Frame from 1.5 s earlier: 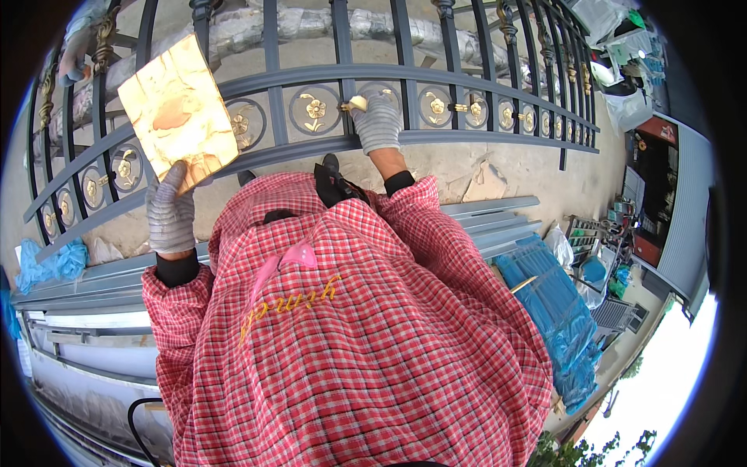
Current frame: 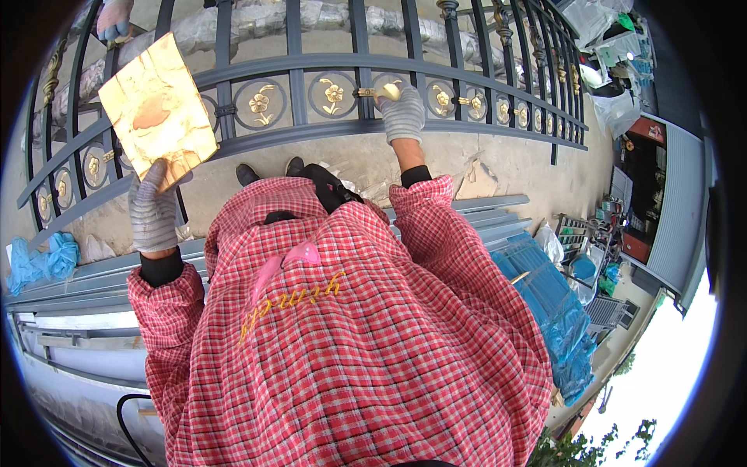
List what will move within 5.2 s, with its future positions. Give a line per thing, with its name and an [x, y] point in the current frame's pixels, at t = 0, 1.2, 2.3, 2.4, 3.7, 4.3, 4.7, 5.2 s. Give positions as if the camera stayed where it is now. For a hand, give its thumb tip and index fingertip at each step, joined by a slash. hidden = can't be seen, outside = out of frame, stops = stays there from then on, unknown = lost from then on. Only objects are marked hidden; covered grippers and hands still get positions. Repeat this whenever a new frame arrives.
gold paint-covered cardboard palette: [158, 112] [121, 172] [233, 125] [233, 124] [231, 123] [233, 124] [239, 117] [190, 142]
small paintbrush with pale handle: [386, 91] [349, 100] [395, 113] [389, 111] [397, 111] [417, 105] [363, 88] [310, 100]
left hand: [158, 164]/[159, 144] [135, 225]/[131, 205] [222, 171]/[220, 154] [223, 171]/[220, 153] [219, 167]/[218, 153] [222, 167]/[224, 154] [230, 162]/[232, 149] [196, 188]/[200, 170]
right hand: [379, 97]/[393, 87] [338, 106]/[353, 93] [387, 114]/[395, 108] [384, 115]/[393, 108] [390, 113]/[397, 107] [408, 108]/[419, 100] [351, 100]/[367, 83] [216, 146]/[214, 125]

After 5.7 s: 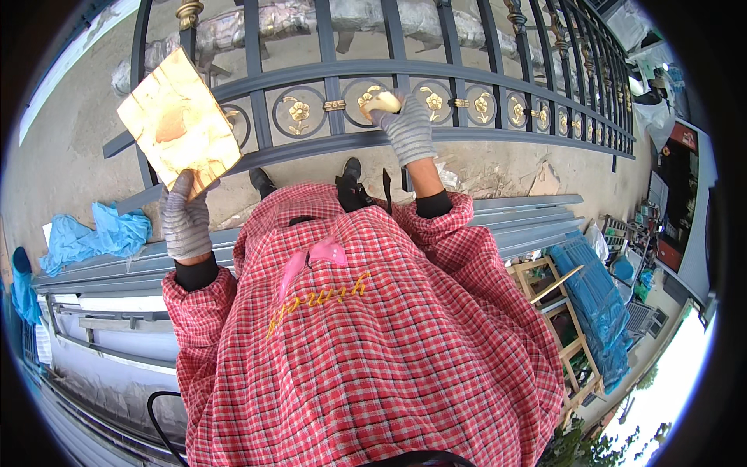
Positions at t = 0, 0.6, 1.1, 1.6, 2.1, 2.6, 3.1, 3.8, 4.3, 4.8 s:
gold paint-covered cardboard palette: [179, 124] [156, 118] [144, 124] [121, 136] [115, 167] [120, 165] [131, 146] [267, 57] [486, 87] [532, 90]
small paintbrush with pale handle: [381, 104] [360, 101] [360, 98] [295, 105] [240, 113] [262, 105] [264, 110] [436, 124] [538, 198] [580, 184]
left hand: [186, 175]/[184, 155] [149, 166]/[156, 149] [140, 170]/[147, 154] [126, 178]/[130, 161] [124, 202]/[128, 186] [128, 201]/[131, 184] [134, 188]/[137, 169] [243, 114]/[248, 88] [478, 125]/[455, 96] [533, 121]/[509, 96]
right hand: [372, 113]/[386, 97] [354, 104]/[368, 93] [361, 100]/[375, 91] [282, 113]/[297, 100] [241, 118]/[247, 107] [257, 114]/[265, 101] [256, 120]/[270, 102] [425, 125]/[436, 121] [533, 193]/[536, 192] [579, 181]/[580, 182]

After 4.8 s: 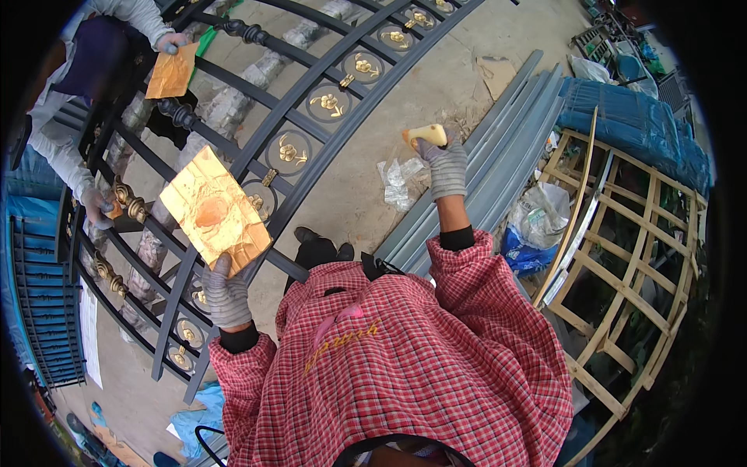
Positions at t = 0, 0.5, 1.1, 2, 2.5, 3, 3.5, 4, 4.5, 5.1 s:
gold paint-covered cardboard palette: [215, 211] [226, 176] [242, 181] [229, 224] [225, 247] [217, 273] [217, 269] [216, 271] [211, 272] [216, 292]
small paintbrush with pale handle: [425, 135] [375, 71] [358, 67] [336, 96] [333, 88] [345, 85] [319, 91] [325, 82] [281, 152] [247, 186]
left hand: [221, 256]/[216, 235] [235, 219]/[227, 206] [261, 217]/[251, 210] [254, 259]/[245, 249] [252, 281]/[243, 270] [246, 303]/[238, 291] [245, 299]/[238, 288] [242, 301]/[234, 290] [239, 299]/[232, 288] [244, 311]/[237, 300]
right hand: [414, 139]/[426, 130] [369, 80]/[377, 68] [354, 74]/[358, 63] [338, 97]/[341, 87] [334, 94]/[337, 82] [341, 95]/[344, 81] [320, 96]/[320, 84] [325, 88]/[327, 76] [282, 163]/[279, 143] [255, 192]/[246, 182]

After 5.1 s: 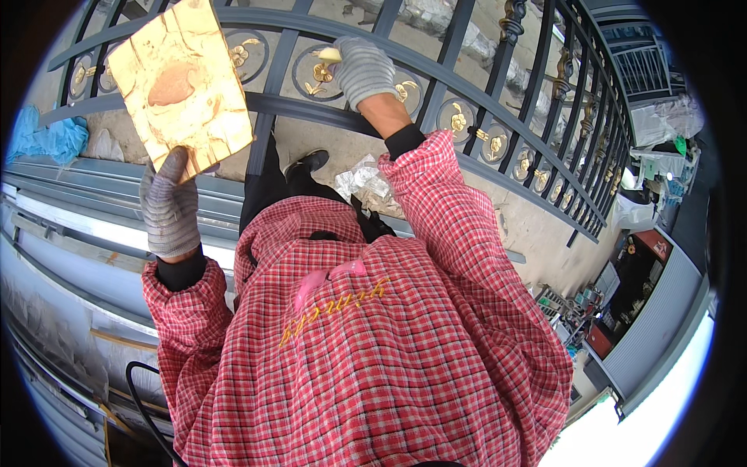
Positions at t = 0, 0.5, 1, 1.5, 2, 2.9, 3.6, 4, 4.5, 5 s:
gold paint-covered cardboard palette: [181, 88] [214, 65] [437, 78] [527, 118] [533, 105] [547, 110] [552, 118] [562, 130] [574, 142] [572, 141]
small paintbrush with pale handle: [329, 55] [416, 77] [513, 226] [532, 196] [519, 153] [522, 152] [532, 172] [545, 188] [540, 172] [538, 179]
left hand: [176, 151]/[180, 121] [196, 141]/[200, 107] [399, 127]/[391, 89] [510, 140]/[498, 114] [525, 129]/[508, 105] [541, 131]/[523, 108] [546, 136]/[529, 117] [557, 146]/[541, 128] [571, 160]/[555, 143] [568, 157]/[555, 139]
right hand: [325, 68]/[333, 52] [399, 82]/[415, 73] [507, 216]/[515, 219] [529, 192]/[535, 196] [515, 152]/[521, 152] [519, 154]/[524, 155] [530, 175]/[535, 174] [541, 185]/[547, 187] [538, 175]/[542, 176] [535, 182]/[539, 180]

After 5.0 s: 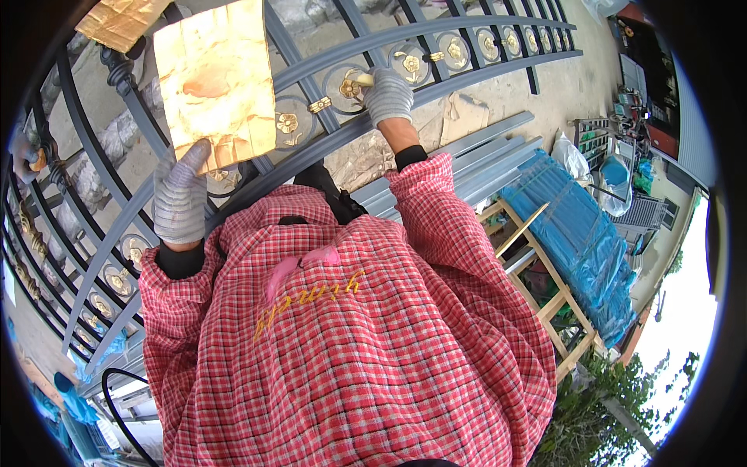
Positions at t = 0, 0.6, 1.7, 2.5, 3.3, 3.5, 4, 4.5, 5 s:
gold paint-covered cardboard palette: [216, 85] [234, 73] [249, 61] [260, 66] [321, 76] [335, 57] [323, 57] [316, 55] [314, 58]
small paintbrush with pale handle: [362, 81] [354, 71] [403, 54] [406, 64] [405, 79] [485, 74] [438, 50] [424, 44] [476, 49]
left hand: [199, 143]/[205, 118] [212, 134]/[218, 112] [233, 119]/[234, 98] [239, 119]/[240, 100] [308, 118]/[303, 101] [330, 105]/[314, 85] [331, 110]/[306, 92] [326, 109]/[304, 95] [323, 114]/[301, 95]
right hand: [361, 87]/[367, 78] [354, 75]/[362, 67] [395, 59]/[407, 54] [404, 71]/[411, 63] [392, 83]/[405, 61] [470, 70]/[481, 65] [433, 53]/[440, 49] [426, 48]/[433, 43] [463, 45]/[474, 43]

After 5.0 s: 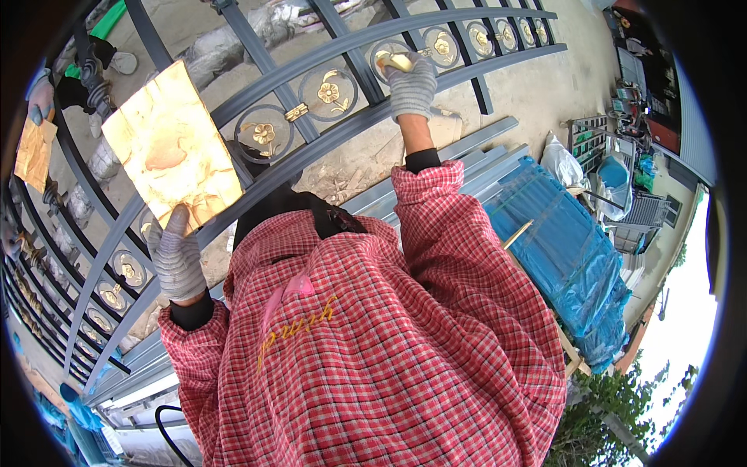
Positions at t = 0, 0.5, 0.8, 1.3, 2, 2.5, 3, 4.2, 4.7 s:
gold paint-covered cardboard palette: [172, 148] [180, 135] [187, 129] [191, 131] [289, 89] [366, 84] [370, 42] [366, 0] outside
small paintbrush with pale handle: [396, 62] [383, 57] [383, 52] [378, 63] [448, 102] [436, 105] [487, 80] [450, 39] [466, 41]
left hand: [178, 210]/[175, 182] [182, 199]/[180, 173] [185, 194]/[183, 169] [191, 192]/[187, 166] [272, 146]/[268, 114] [349, 126]/[343, 103] [357, 78]/[341, 63] [372, 29]/[342, 27] [376, 26]/[349, 19]
right hand: [376, 61]/[394, 55] [379, 62]/[389, 52] [383, 57]/[397, 51] [383, 63]/[390, 53] [438, 97]/[450, 92] [432, 115]/[443, 101] [475, 81]/[484, 76] [448, 43]/[456, 38] [460, 44]/[465, 41]

